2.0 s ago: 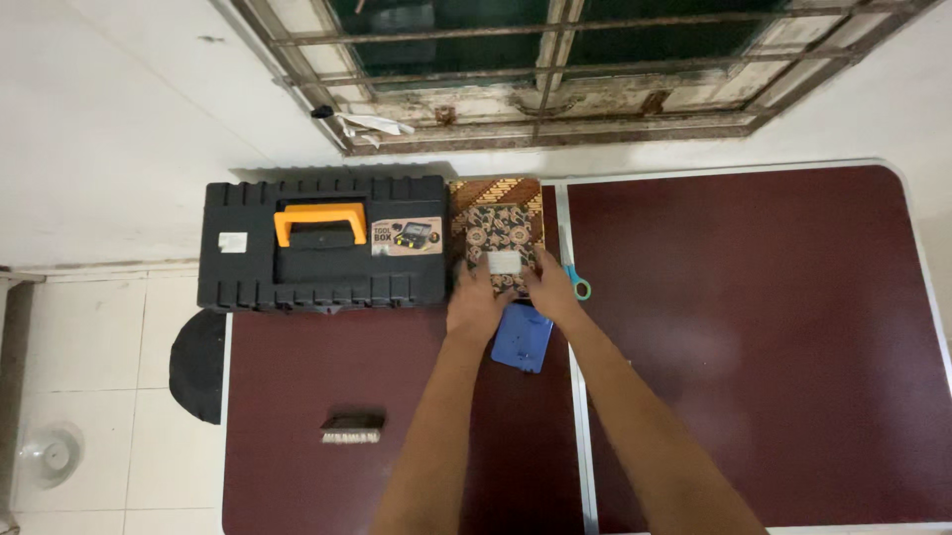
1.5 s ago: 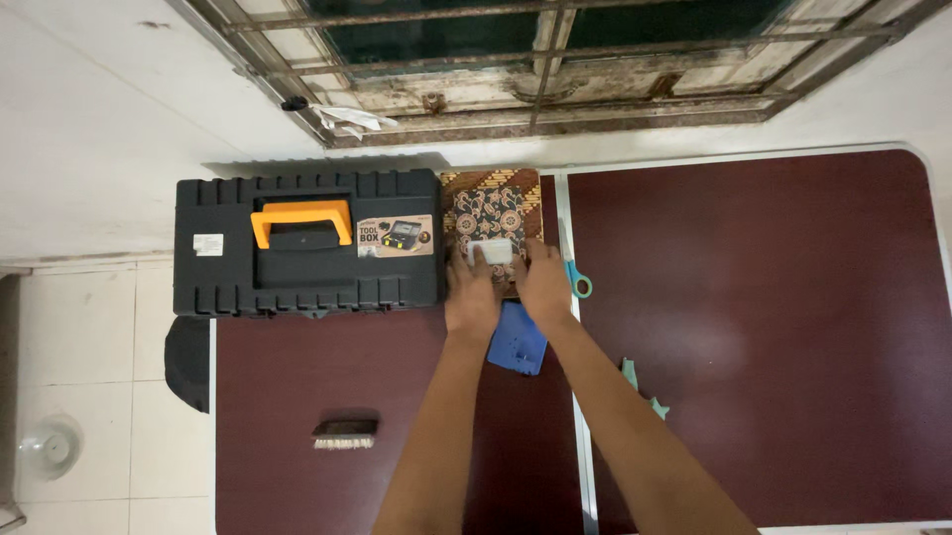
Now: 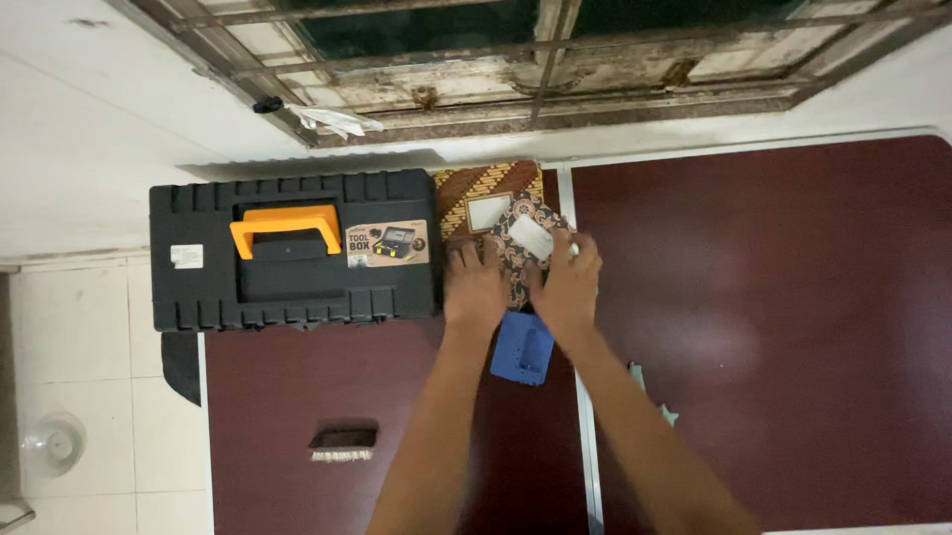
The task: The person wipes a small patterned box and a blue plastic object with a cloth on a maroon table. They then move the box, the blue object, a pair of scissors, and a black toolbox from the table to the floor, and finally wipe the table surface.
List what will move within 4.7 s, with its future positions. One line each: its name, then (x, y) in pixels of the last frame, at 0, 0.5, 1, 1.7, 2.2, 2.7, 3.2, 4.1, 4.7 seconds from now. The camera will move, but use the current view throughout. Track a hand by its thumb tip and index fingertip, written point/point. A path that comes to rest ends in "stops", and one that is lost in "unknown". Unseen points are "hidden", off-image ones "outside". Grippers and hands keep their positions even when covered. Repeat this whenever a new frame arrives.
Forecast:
small floral patterned notebook: (524, 250) (496, 233) (485, 225) (494, 223) stops
blue plastic hole punch: (522, 349) (522, 349) (522, 349) (522, 349) (578, 399) (620, 386) (631, 381) (637, 374) (634, 370)
teal cleaning cloth: (649, 395) (649, 395) (649, 395) (647, 402) (637, 442) (686, 439) (701, 436) (706, 412) (702, 394)
left hand: (507, 274)/(484, 236) (487, 284)/(487, 247) (487, 278)/(481, 241) (522, 401)/(512, 361) (568, 437)/(552, 361) (624, 432)/(597, 349) (625, 424)/(612, 347) (630, 415)/(616, 338) (627, 411)/(612, 334)
right hand: (533, 269)/(558, 233) (512, 255)/(521, 223) (508, 270)/(512, 232) (617, 409)/(631, 375) (631, 385)/(632, 360) (640, 390)/(640, 368) (646, 386)/(632, 371) (675, 382)/(654, 368) (672, 368)/(655, 349)

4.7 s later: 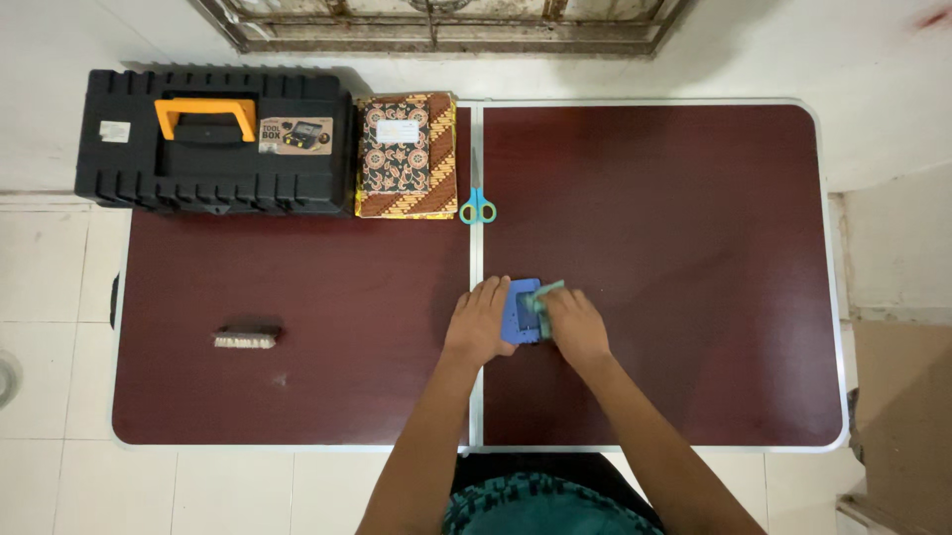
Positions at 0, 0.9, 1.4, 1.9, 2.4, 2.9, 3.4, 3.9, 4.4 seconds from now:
blue plastic hole punch: (519, 311) (519, 303) (520, 306) (521, 312) (494, 298) (503, 305) (494, 286) (504, 294) (482, 275)
teal cleaning cloth: (544, 305) (534, 326) (558, 313) (558, 328) (577, 281) (553, 284) (538, 285) (548, 264) (535, 291)
left hand: (510, 348)/(504, 276) (521, 345)/(498, 277) (525, 344)/(493, 280) (541, 356)/(502, 295) (487, 290)/(483, 294) (485, 294)/(487, 306) (471, 275)/(475, 285) (480, 279)/(487, 293) (435, 270)/(463, 271)
right hand: (555, 317)/(544, 299) (540, 342)/(530, 317) (564, 313)/(568, 309) (545, 325)/(549, 319) (582, 269)/(561, 273) (538, 287)/(544, 285) (535, 284)/(535, 279) (553, 247)/(534, 273) (529, 281)/(515, 278)

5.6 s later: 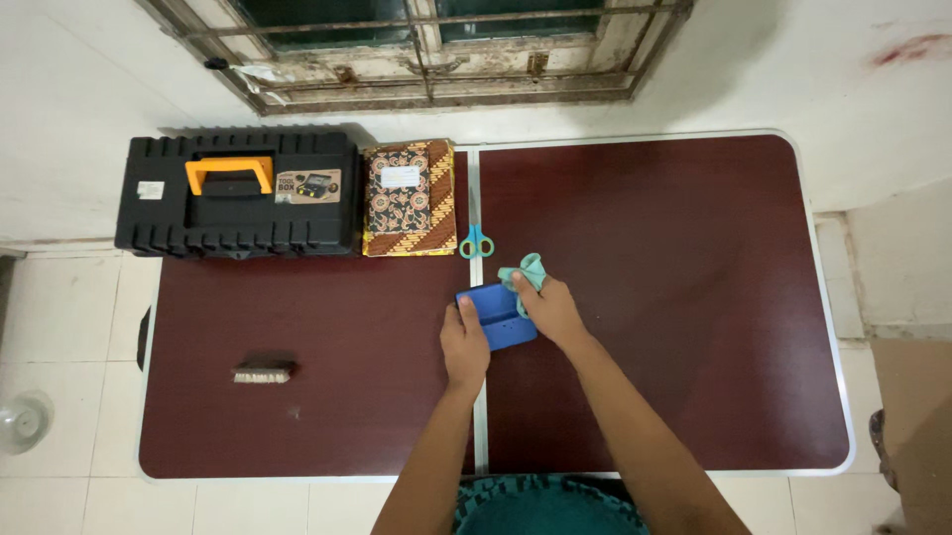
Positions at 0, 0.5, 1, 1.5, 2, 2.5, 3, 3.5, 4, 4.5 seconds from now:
blue plastic hole punch: (497, 317) (495, 312) (492, 310) (498, 317) (490, 314) (496, 317) (497, 317) (477, 305) (477, 304) (493, 309)
teal cleaning cloth: (524, 279) (525, 291) (514, 288) (529, 276) (522, 301) (525, 279) (550, 283) (509, 339) (509, 289) (517, 288)
left hand: (465, 298)/(477, 310) (465, 294)/(475, 310) (474, 296)/(476, 310) (474, 301)/(473, 318) (465, 297)/(471, 311) (466, 302)/(474, 318) (466, 301)/(472, 316) (432, 304)/(453, 298) (434, 300)/(454, 295) (454, 304)/(472, 304)
right hand: (517, 275)/(523, 292) (511, 300)/(517, 271) (516, 299)/(535, 263) (530, 267)/(526, 287) (527, 301)/(535, 274) (526, 276)/(528, 282) (557, 285)/(561, 259) (528, 327)/(534, 332) (515, 292)/(518, 289) (532, 285)/(525, 274)

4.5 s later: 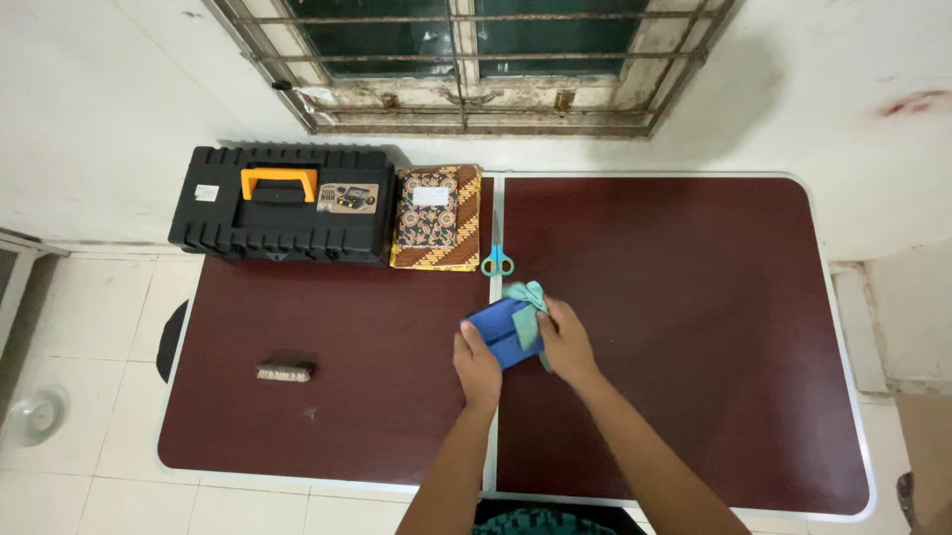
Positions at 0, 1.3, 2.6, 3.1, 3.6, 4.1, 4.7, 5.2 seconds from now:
blue plastic hole punch: (503, 331) (491, 319) (473, 339) (474, 332) (480, 346) (476, 344) (484, 344) (487, 331)
teal cleaning cloth: (528, 312) (524, 316) (493, 334) (492, 323) (497, 341) (500, 363) stops
left hand: (466, 324)/(483, 325) (463, 319)/(467, 317) (437, 315)/(444, 318) (439, 310)/(447, 312) (445, 318)/(448, 320) (440, 321)/(447, 321) (453, 322)/(452, 321) (458, 305)/(457, 306)
right hand: (543, 311)/(537, 300) (529, 312)/(521, 311) (487, 349)/(490, 331) (491, 334)/(503, 312) (497, 348)/(498, 338) (489, 361)/(494, 359) stops

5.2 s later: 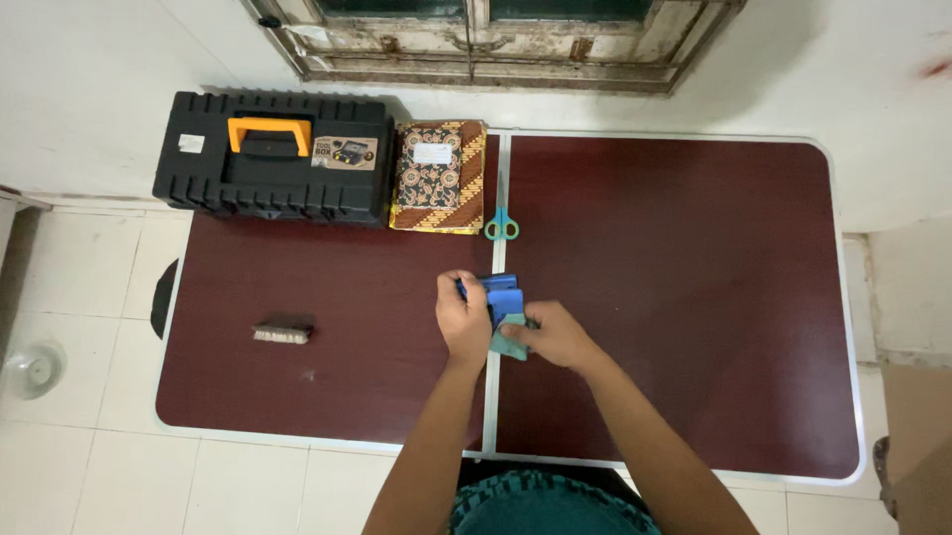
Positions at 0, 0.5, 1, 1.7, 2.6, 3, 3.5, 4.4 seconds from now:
blue plastic hole punch: (498, 302) (501, 301) (496, 298) (495, 306) (488, 299) (476, 293) (469, 285) (454, 272)
teal cleaning cloth: (512, 336) (516, 336) (515, 329) (548, 291) (503, 275) (496, 271) (492, 282) (474, 292)
left hand: (469, 275)/(467, 276) (472, 273)/(470, 276) (461, 262)/(460, 268) (470, 274)/(459, 286) (479, 270)/(471, 267) (472, 274)/(460, 265) (465, 273)/(457, 262) (434, 262)/(435, 262)
right hand: (503, 327)/(503, 328) (506, 335)/(509, 329) (502, 335)/(508, 306) (543, 293)/(548, 281) (514, 292)/(521, 287) (503, 265)/(516, 247) (501, 263)/(508, 245) (477, 289)/(499, 260)

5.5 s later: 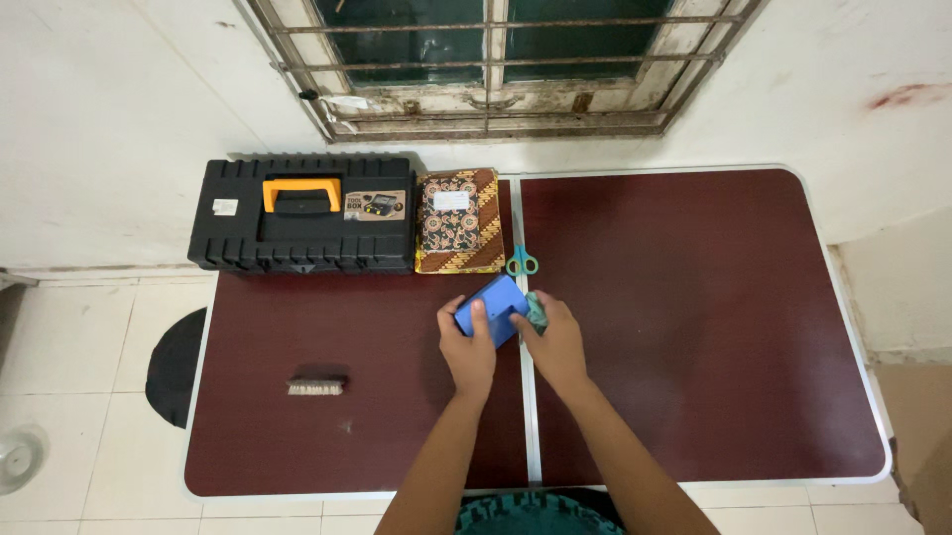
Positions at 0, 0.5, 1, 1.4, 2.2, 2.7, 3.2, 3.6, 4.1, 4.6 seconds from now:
blue plastic hole punch: (494, 309) (494, 317) (494, 316) (502, 321) (494, 323) (494, 322) (495, 321) (499, 319) (499, 345) (496, 353)
teal cleaning cloth: (535, 311) (541, 334) (527, 331) (526, 342) (525, 362) (525, 330) (526, 293) (530, 335) (529, 324) (528, 343)
left hand: (476, 304)/(463, 299) (477, 312)/(464, 304) (481, 312)/(466, 302) (495, 318)/(477, 305) (484, 321)/(461, 310) (479, 319)/(463, 311) (484, 315)/(467, 310) (478, 320)/(464, 316) (499, 319)/(478, 310) (501, 324)/(478, 325)
right hand: (513, 318)/(534, 296) (533, 309)/(547, 296) (533, 321)/(531, 303) (541, 309)/(536, 291) (541, 339)/(533, 333) (531, 314)/(528, 300) (527, 305)/(529, 287) (549, 320)/(523, 314) (515, 333)/(519, 319) (512, 346)/(514, 341)

